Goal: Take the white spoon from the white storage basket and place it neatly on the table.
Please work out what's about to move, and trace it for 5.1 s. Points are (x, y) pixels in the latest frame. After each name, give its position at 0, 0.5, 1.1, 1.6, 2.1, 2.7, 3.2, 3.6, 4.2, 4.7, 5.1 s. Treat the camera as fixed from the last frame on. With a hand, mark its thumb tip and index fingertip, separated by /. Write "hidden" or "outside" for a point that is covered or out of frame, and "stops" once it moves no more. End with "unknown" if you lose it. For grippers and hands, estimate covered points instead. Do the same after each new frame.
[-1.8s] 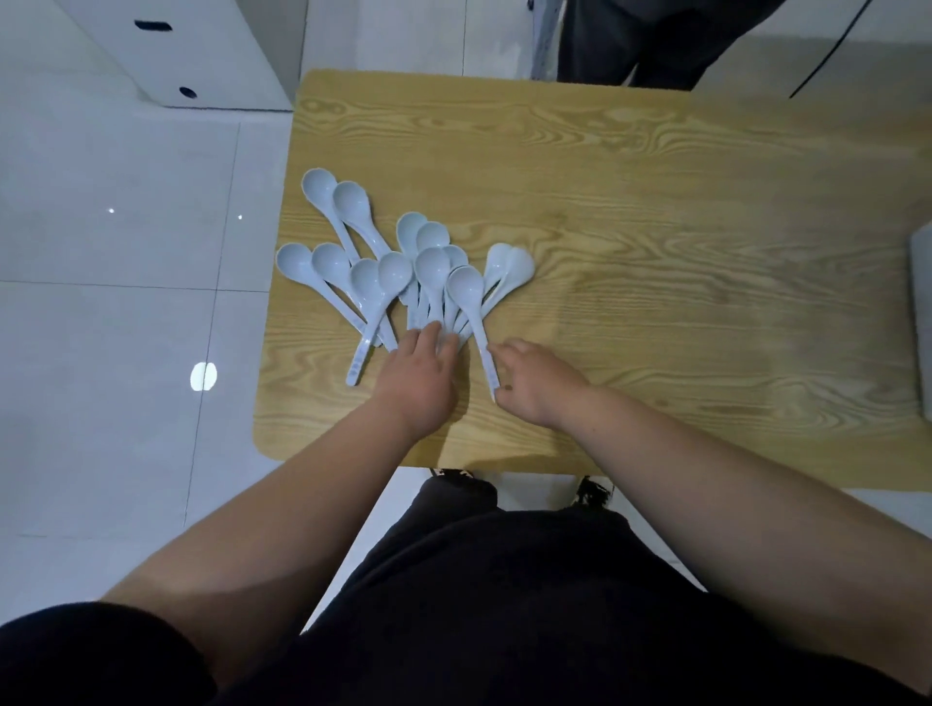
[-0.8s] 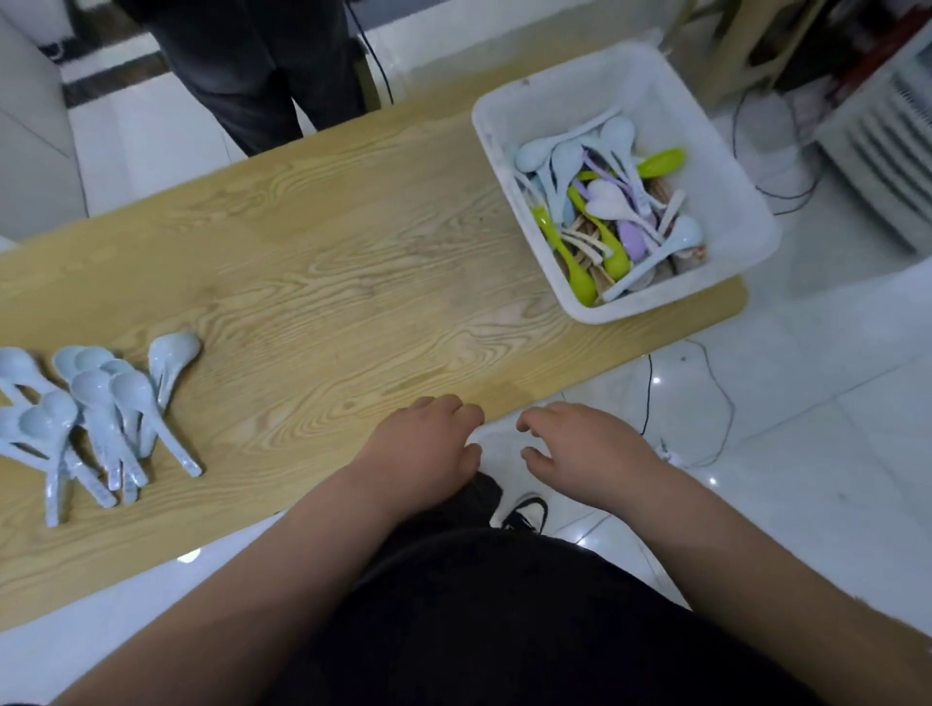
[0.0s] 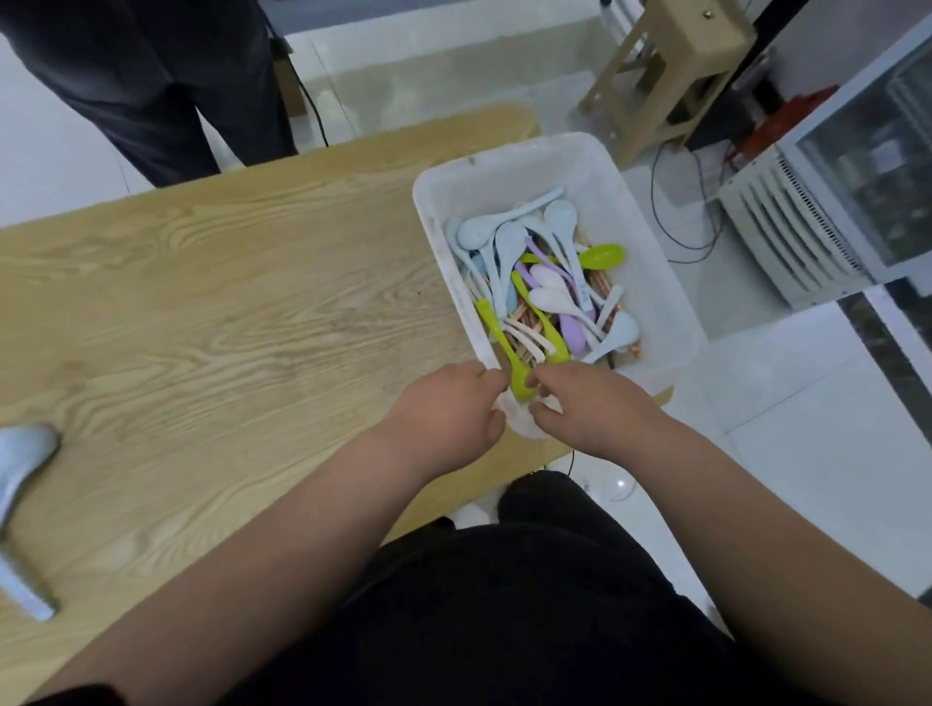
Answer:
pale blue soup spoon: (504, 218) (504, 218) (516, 218) (512, 232) (531, 216) (510, 291) (543, 365) (389, 541) (168, 620) (40, 632) outside
pair of pale blue soup spoons: (564, 245) (564, 245) (558, 238) (564, 240) (577, 285) (580, 238) (522, 337) (381, 511) (166, 608) (40, 606) outside
left hand: (500, 405)/(498, 381) (539, 332)/(529, 316) (492, 249)/(480, 223) (504, 266)/(489, 249) (517, 251)/(511, 229) (497, 326)/(501, 294) (520, 391)/(508, 359) (339, 562)/(346, 528) (179, 607)/(201, 589) (52, 631)/(47, 615) outside
right hand: (530, 401)/(526, 380) (572, 295)/(562, 262) (589, 308)/(576, 289) (586, 294)/(577, 278) (599, 320)/(593, 283) (637, 289)/(628, 254) (613, 322)/(579, 316) (458, 527)/(434, 514) (206, 647)/(205, 622) (68, 624)/(67, 624) outside

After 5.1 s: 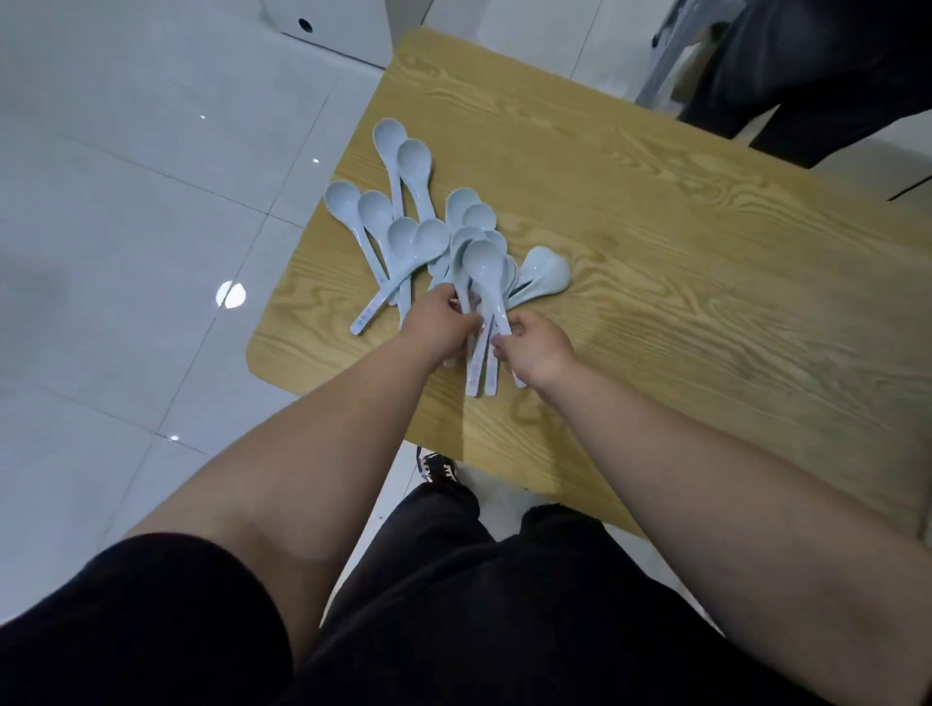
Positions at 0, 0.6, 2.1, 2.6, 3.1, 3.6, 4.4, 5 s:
pale blue soup spoon: (473, 313) (460, 267) hidden hidden hidden hidden hidden hidden
left hand: (479, 318)/(473, 305) (469, 347)/(473, 295) outside outside outside outside outside outside
right hand: (496, 335)/(494, 329) (481, 359)/(505, 304) outside outside outside outside outside outside

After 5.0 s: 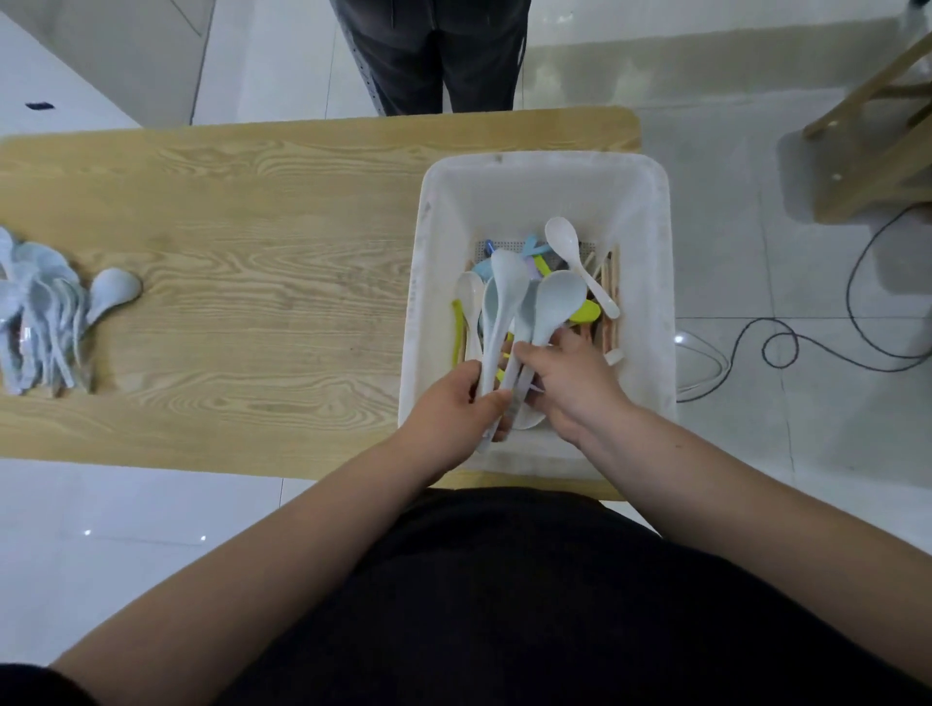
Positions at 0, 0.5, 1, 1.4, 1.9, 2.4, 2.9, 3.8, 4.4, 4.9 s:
bunch of pale blue soup spoons: (502, 313) (432, 331) (298, 348) (257, 344) (162, 333) (66, 322) (112, 308) (100, 292) stops
pale blue soup spoon: (542, 332) (486, 324) (254, 384) (230, 375) (147, 353) (55, 304) (106, 270) (114, 258) stops
left hand: (499, 387)/(504, 384) (416, 405)/(439, 406) (219, 437)/(246, 446) (172, 440)/(209, 423) (132, 408)/(133, 403) (56, 358)/(61, 363) (84, 366)/(89, 318) (88, 365)/(88, 309) (207, 464)/(232, 425) (313, 445)/(339, 410)
right hand: (515, 348)/(517, 329) (462, 345)/(458, 321) (236, 363)/(263, 343) (227, 348)/(230, 344) (131, 348)/(153, 329) (37, 322)/(40, 310) (96, 326)/(115, 293) (118, 346)/(130, 309) (254, 470)/(259, 449) (361, 453)/(370, 424)

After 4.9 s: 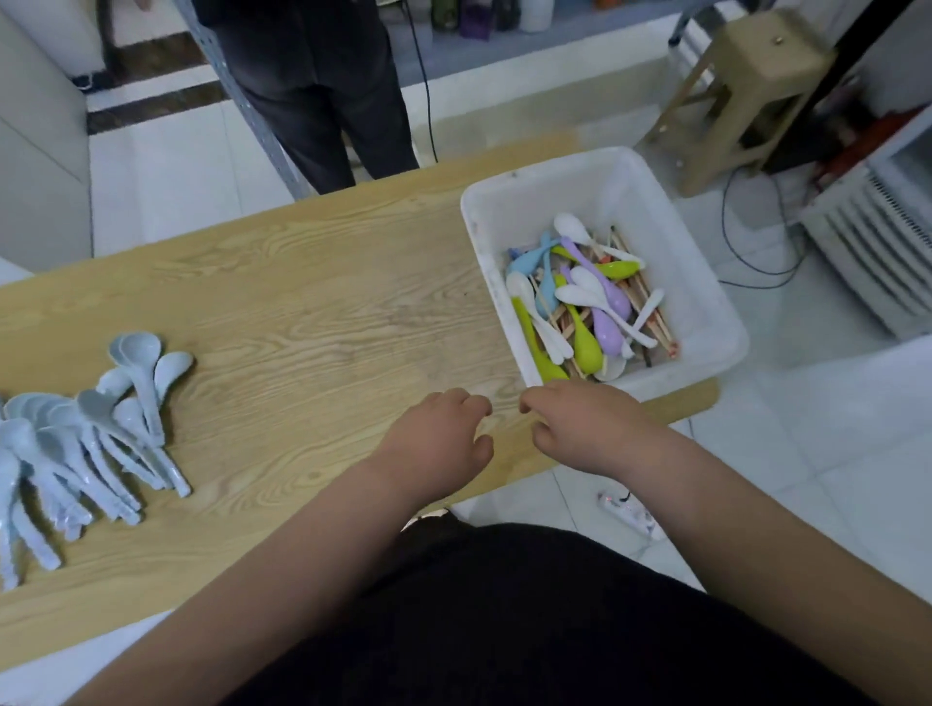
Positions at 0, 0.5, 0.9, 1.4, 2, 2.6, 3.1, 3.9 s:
small white spoon: (536, 316) (536, 316) (533, 295) (545, 306) (572, 301) (567, 259) (403, 338) (223, 360)
pair of small white spoons: (594, 300) (594, 300) (587, 292) (586, 309) (596, 286) (575, 262) (429, 328) (263, 367)
left hand: (490, 430)/(489, 399) (534, 372)/(534, 350) (557, 341)/(552, 342) (572, 345)/(558, 352) (594, 352)/(581, 344) (604, 330)/(584, 317) (463, 374)/(439, 365) (287, 414)/(277, 398)
right hand: (533, 420)/(519, 401) (600, 349)/(593, 335) (616, 347)/(623, 334) (597, 328)/(604, 327) (597, 299)/(601, 313) (586, 304)/(555, 292) (451, 363)/(424, 350) (293, 401)/(285, 392)

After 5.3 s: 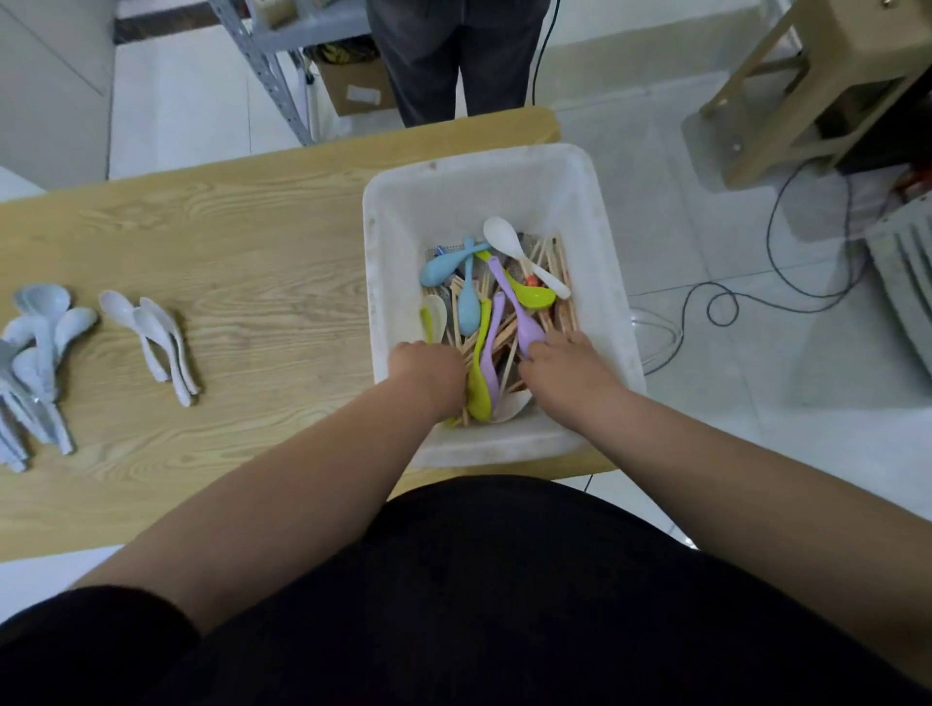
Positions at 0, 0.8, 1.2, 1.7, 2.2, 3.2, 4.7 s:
small white spoon: (435, 323) (427, 324) (426, 319) (442, 331) (442, 333) (417, 323) (125, 392)
small white spoon: (521, 397) (518, 374) (493, 261) (492, 209) (509, 288) (437, 329) (156, 376)
small white spoon: (518, 252) (518, 252) (518, 252) (518, 252) (521, 271) (440, 323) (154, 385)
purple spoon: (518, 311) (518, 311) (485, 228) (493, 306) stops
left hand: (443, 376)/(444, 371) (417, 345)/(413, 348) (416, 354)/(440, 353) (424, 367)/(451, 360) (433, 375)/(449, 359) (433, 360)/(422, 351) (123, 411)/(130, 401)
right hand: (538, 372)/(530, 369) (545, 341)/(535, 344) (513, 285)/(524, 288) (531, 250)/(530, 239) (535, 306)/(541, 275) (441, 353)/(410, 342) (167, 394)/(163, 377)

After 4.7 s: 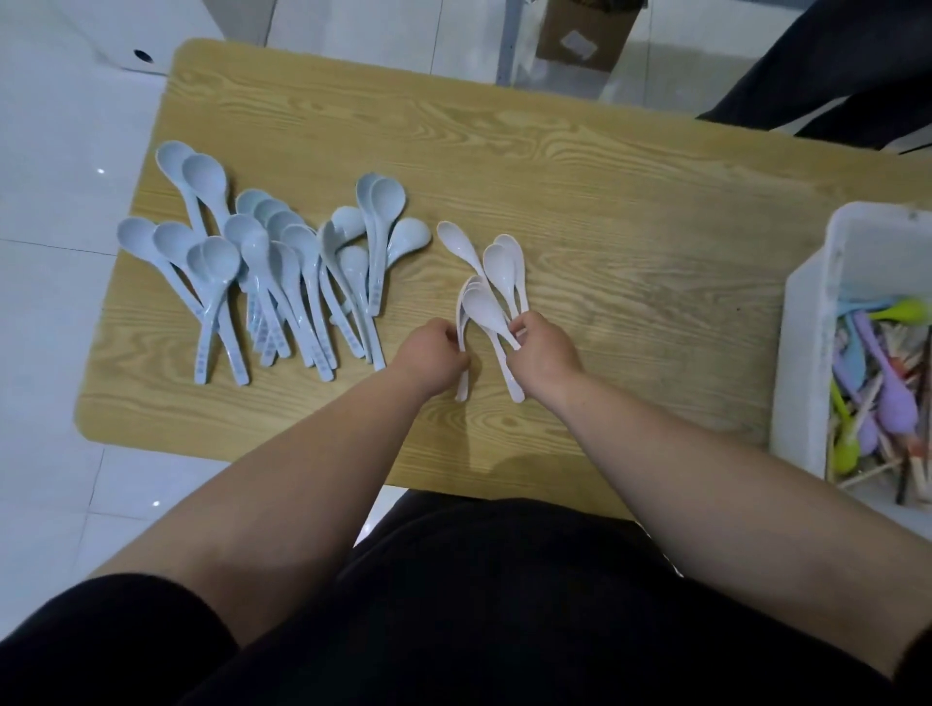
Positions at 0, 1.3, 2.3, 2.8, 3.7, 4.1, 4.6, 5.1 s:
small white spoon: (463, 332) (452, 317) stops
small white spoon: (488, 332) (510, 343) stops
pair of bright blue spoons: (852, 335) (852, 335) (852, 335) (852, 335) (850, 295) (861, 282) (886, 329) (870, 363)
purple spoon: (890, 383) (890, 383) (890, 383) (890, 383) (893, 344) (903, 345) (908, 359) (879, 399)
left hand: (464, 354)/(458, 341) (864, 457)/(858, 401) (877, 521)/(798, 480) (898, 500)/(813, 465) (869, 327)/(831, 272) (848, 303)/(826, 287) (898, 353)/(888, 342) (898, 390)/(888, 389)
right hand: (519, 352)/(508, 329) (928, 488)/(905, 451) outside outside (901, 404)/(888, 348) (910, 403)/(895, 353) (923, 399)/(896, 363) (893, 410)/(899, 406)

